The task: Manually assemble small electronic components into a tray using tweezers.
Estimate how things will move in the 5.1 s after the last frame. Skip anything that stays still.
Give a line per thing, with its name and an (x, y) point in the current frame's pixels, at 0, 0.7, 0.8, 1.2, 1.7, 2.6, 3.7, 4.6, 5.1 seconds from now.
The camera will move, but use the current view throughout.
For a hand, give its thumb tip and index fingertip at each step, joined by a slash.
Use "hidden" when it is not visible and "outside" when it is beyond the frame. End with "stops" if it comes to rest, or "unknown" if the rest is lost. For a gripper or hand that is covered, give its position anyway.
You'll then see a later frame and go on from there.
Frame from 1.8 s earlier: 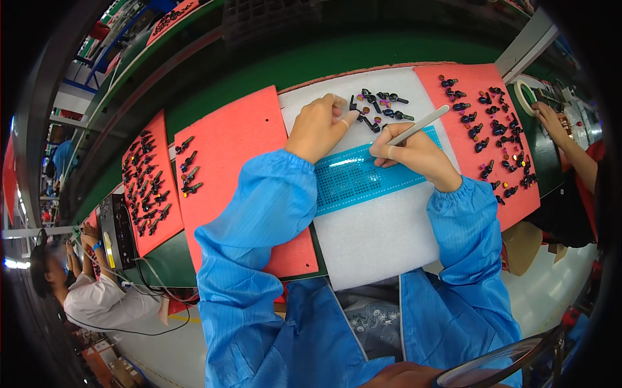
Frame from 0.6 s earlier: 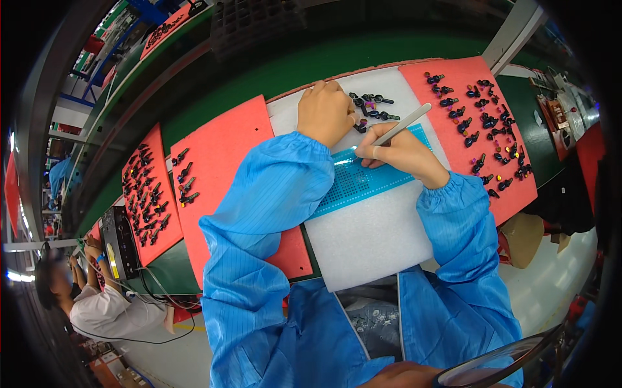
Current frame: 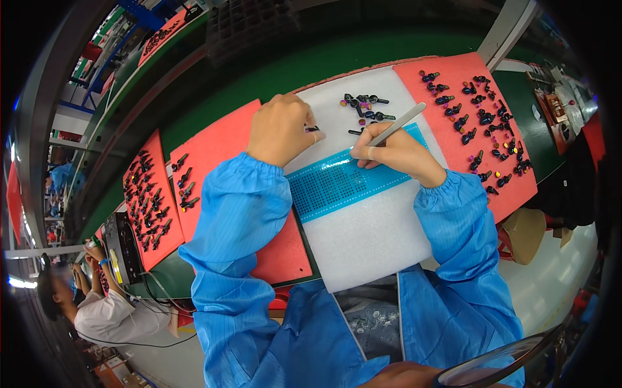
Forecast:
metal tweezers: (392, 129) (452, 112) (451, 112) (438, 108) hidden hidden (387, 127) (383, 133) (380, 136)
blue film sheet with black dots: (360, 173) (360, 173) (360, 173) (360, 173) (360, 173) (360, 173) (360, 173) (354, 178) (337, 179)
bunch of black earbuds: (366, 109) (363, 108) (354, 102) (304, 128) (328, 104) (325, 104) (317, 109) stops
left hand: (317, 125)/(316, 115) (356, 117)/(366, 105) (347, 112)/(359, 100) (304, 125)/(315, 108) (334, 106)/(347, 88) (318, 95)/(316, 87) (303, 217)/(285, 150) (286, 175)/(283, 150) (271, 174)/(271, 153)
right hand: (359, 148)/(362, 150) (420, 83)/(413, 83) (418, 84)/(411, 83) (407, 85)/(401, 89) unknown

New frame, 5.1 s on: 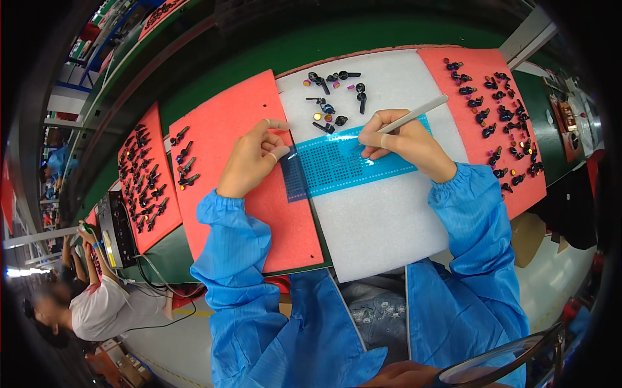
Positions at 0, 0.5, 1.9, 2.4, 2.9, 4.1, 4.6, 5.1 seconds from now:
metal tweezers: (406, 119) (409, 122) hidden (412, 130) (412, 126) (416, 142) stops
black earbud with coin battery: (326, 127) hidden (310, 127) (308, 122) (320, 135) (337, 149) hidden hidden
left hand: (283, 150)/(285, 128) (330, 137)/(328, 121) (304, 134)/(296, 112) (305, 134)/(309, 115) (320, 143)/(321, 123) (341, 160)/(342, 140) unknown

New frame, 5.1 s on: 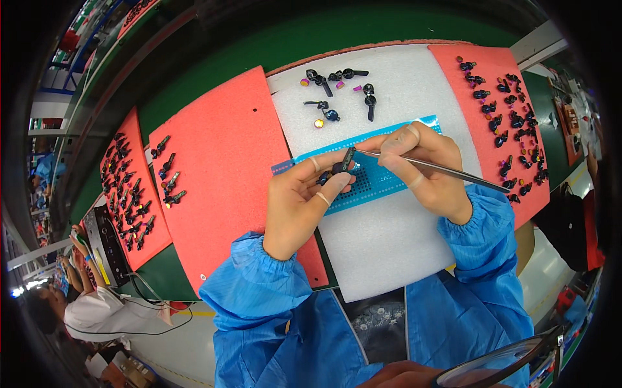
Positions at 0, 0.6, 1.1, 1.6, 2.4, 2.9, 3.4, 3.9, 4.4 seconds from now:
metal tweezers: (435, 169) (435, 173) (432, 178) (433, 184) (434, 139) (444, 136) (430, 183) (429, 185) (427, 191)
right hand: (386, 161)/(395, 162) (384, 166)/(392, 162) (383, 169)/(391, 167) (384, 169)/(392, 167) (395, 122)/(399, 120) (401, 121)/(405, 120) (382, 177)/(387, 166) (381, 175)/(389, 168) (380, 176)/(389, 173)

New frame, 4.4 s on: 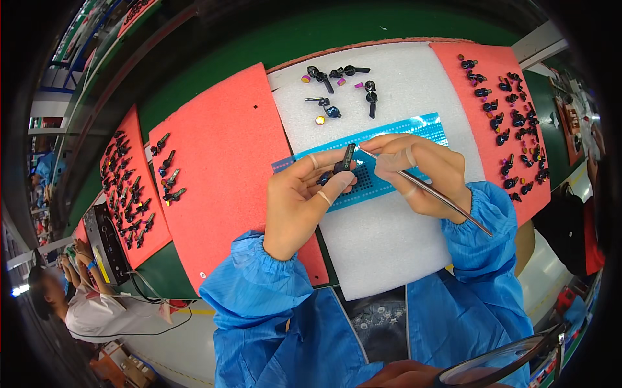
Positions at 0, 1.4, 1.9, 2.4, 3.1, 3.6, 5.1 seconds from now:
metal tweezers: (428, 188) (429, 189) (426, 193) (428, 192) (438, 178) (435, 180) (444, 135)
right hand: (380, 174)/(390, 170) (380, 174)/(393, 168) (380, 174)/(389, 169) (381, 173)/(392, 169) (387, 170)/(394, 162) (386, 171)/(393, 164) (397, 126)/(402, 127)

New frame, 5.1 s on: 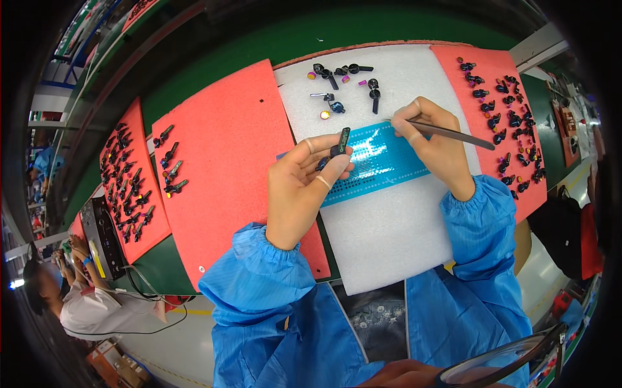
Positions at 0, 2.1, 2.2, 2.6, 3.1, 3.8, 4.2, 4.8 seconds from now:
metal tweezers: (443, 132) hidden (432, 136) (431, 138) (432, 137) (429, 161) (429, 165) (428, 166)

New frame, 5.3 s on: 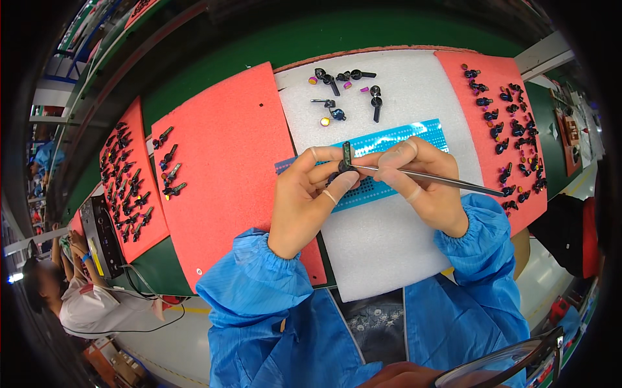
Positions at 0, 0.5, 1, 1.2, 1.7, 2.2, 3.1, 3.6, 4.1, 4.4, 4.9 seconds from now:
metal tweezers: (428, 179) (427, 179) (448, 152) (443, 150) (431, 151) (431, 149) (421, 142) (428, 142) (427, 139) (427, 138) (452, 144)
black earbud with coin battery: (346, 162) (346, 162) (342, 156) (339, 155) (343, 157) (343, 155) (181, 206) (174, 207) stops
black earbud with coin battery: (334, 110) (334, 110) (334, 110) (334, 110) (334, 110) (334, 110) (334, 110) (334, 110) (327, 108) (323, 108) (327, 151)
left hand: (352, 177)/(347, 156) (352, 177)/(348, 156) (347, 171)/(344, 151) (344, 168)/(344, 149) (345, 170)/(346, 147) (345, 168)/(347, 146) (183, 212)/(179, 203) (191, 197)/(178, 179) (336, 105)/(326, 95) (334, 106)/(333, 94) (323, 158)/(330, 135)

